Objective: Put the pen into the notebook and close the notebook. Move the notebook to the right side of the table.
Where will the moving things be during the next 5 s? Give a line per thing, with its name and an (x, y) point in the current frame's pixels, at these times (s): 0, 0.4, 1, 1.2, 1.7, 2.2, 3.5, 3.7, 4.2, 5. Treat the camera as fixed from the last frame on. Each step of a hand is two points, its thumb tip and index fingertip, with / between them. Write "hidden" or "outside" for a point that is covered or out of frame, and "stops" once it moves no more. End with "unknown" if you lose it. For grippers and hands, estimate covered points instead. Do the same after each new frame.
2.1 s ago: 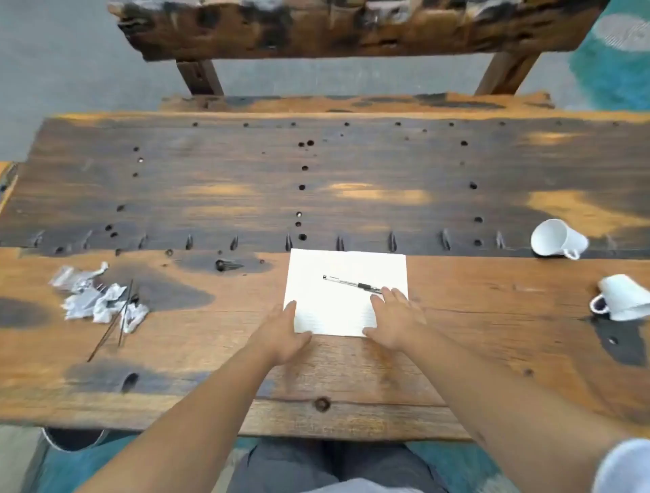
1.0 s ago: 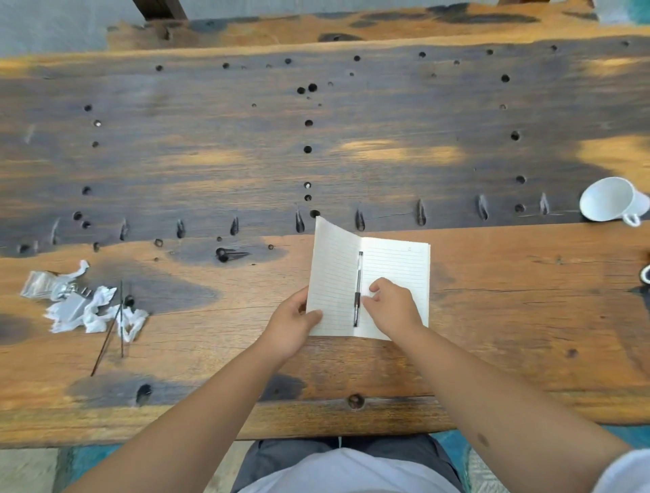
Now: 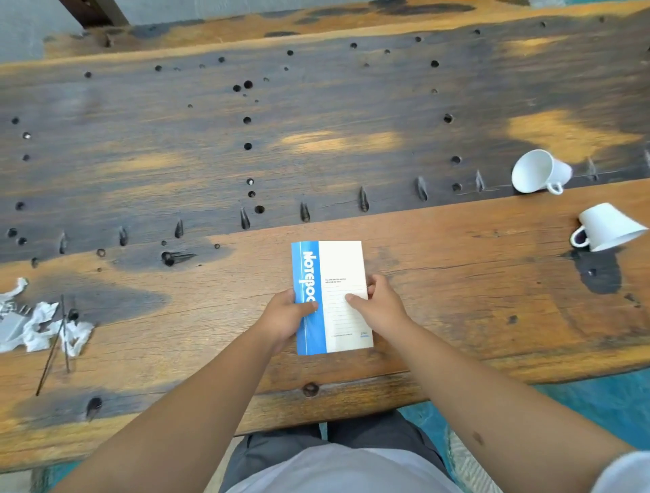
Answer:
blue and white notebook: (331, 297) (325, 311) (390, 357) (462, 422) outside outside outside outside outside outside
left hand: (317, 305)/(320, 297) (305, 323)/(308, 316) (368, 362)/(367, 355) (445, 427)/(450, 419) outside outside outside outside outside outside
right hand: (346, 294)/(362, 280) (346, 315)/(341, 305) (417, 390)/(414, 374) (489, 469)/(487, 452) outside outside outside outside outside outside

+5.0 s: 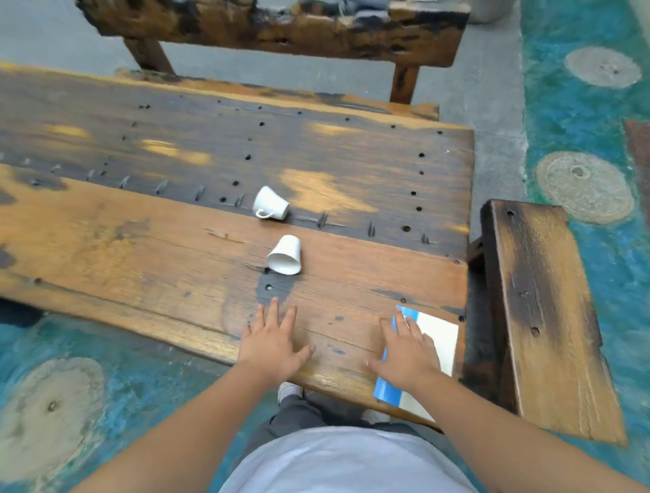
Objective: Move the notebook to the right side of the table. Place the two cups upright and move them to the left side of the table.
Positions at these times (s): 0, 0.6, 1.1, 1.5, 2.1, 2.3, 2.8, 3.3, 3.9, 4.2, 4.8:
white cup with handle: (270, 204) (270, 204) (270, 204) (273, 203) (274, 207) (267, 217) (270, 227) (273, 227) (255, 229) (238, 236) (161, 269)
white cup with handle: (284, 255) (284, 255) (284, 255) (290, 247) (297, 229) (304, 231) (301, 231) (299, 234) (290, 236) (280, 244) (213, 255)
left hand: (312, 341)/(292, 301) (239, 292)/(224, 260) (244, 210)/(243, 190) (270, 197)/(267, 182) (267, 215)/(274, 186) (262, 231)/(274, 197) (268, 236)/(271, 205) (273, 236)/(278, 208) (254, 239)/(259, 209) (238, 248)/(240, 215) (168, 280)/(151, 249)
right hand: (364, 357)/(382, 316) (284, 308)/(302, 268) (261, 261)/(310, 252) (269, 248)/(311, 246) (284, 237)/(313, 215) (284, 237)/(314, 214) (280, 238)/(308, 213) (281, 239)/(301, 219) (270, 240)/(294, 222) (259, 252)/(283, 229) (196, 270)/(208, 239)

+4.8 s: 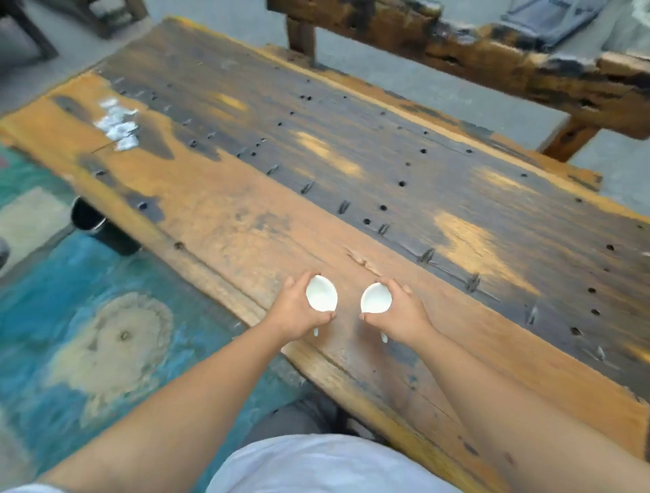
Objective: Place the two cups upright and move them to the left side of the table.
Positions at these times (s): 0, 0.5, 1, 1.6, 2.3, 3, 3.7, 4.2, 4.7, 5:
white cup with handle: (320, 295) (165, 351) (1, 383) outside outside outside (30, 100) (41, 103) (27, 92) (25, 91)
white cup with handle: (377, 300) (226, 325) (74, 338) outside outside outside (44, 110) (53, 110) (37, 100) (37, 100)
left hand: (333, 315)/(318, 271) (183, 360)/(154, 330) (15, 387)/outside outside outside outside (14, 101)/(34, 87) (24, 103)/(47, 91) (11, 91)/(35, 72) outside/(8, 57)
right hand: (361, 314)/(375, 279) (213, 350)/(214, 305) (53, 366)/(58, 323) outside outside outside (15, 101)/(47, 97) (24, 99)/(59, 96) (15, 82)/(51, 82) outside/(31, 77)

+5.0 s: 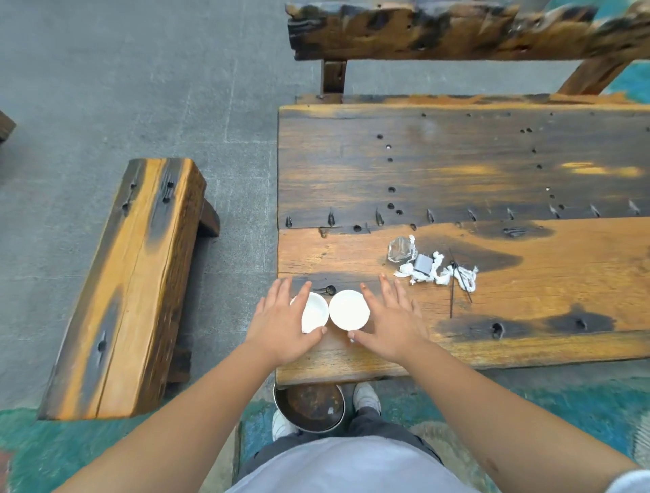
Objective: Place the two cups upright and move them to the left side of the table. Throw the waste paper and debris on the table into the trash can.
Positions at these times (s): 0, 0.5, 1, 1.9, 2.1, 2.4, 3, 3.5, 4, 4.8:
bunch of crumpled paper, thin sticks and a gray plug: (439, 272) (439, 272) (439, 272) (443, 268) (443, 269) (442, 272) (452, 277) (446, 267) (468, 274) (488, 312)
small clear bottle with a paper scrap: (402, 249) (402, 249) (402, 249) (402, 249) (402, 249) (402, 249) (411, 252) (425, 259) (427, 271) (444, 331)
left hand: (324, 325)/(307, 280) (378, 334)/(369, 283) (439, 315)/(421, 273) (449, 279)/(435, 264) (447, 276)/(433, 261) (445, 269)/(440, 265) (407, 261)/(409, 250) (422, 274)/(431, 255) (426, 278)/(424, 269) (455, 331)/(440, 318)
right hand: (348, 332)/(362, 282) (403, 362)/(435, 317) (447, 320)/(467, 288) (439, 266)/(453, 256) (437, 272)/(448, 258) (435, 274)/(440, 264) (447, 272)/(448, 264) (438, 262)/(439, 254) (460, 269)/(465, 259) (472, 301)/(466, 297)

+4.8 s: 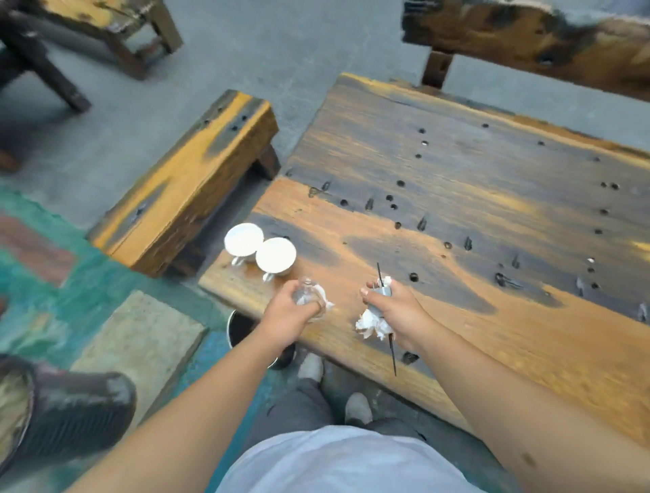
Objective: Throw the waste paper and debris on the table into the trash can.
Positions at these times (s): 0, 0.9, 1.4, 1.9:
bunch of crumpled paper, thin sticks and a gray plug: (377, 314) (207, 371) (253, 346) (265, 348)
small clear bottle with a paper scrap: (311, 298) (168, 371) (231, 346) (249, 336)
left hand: (322, 305)/(315, 287) (165, 365)/(167, 359) (232, 340)/(233, 344) (250, 337)/(248, 339)
right hand: (358, 290)/(366, 290) (201, 353)/(204, 356) (246, 336)/(251, 336) (261, 344)/(267, 341)

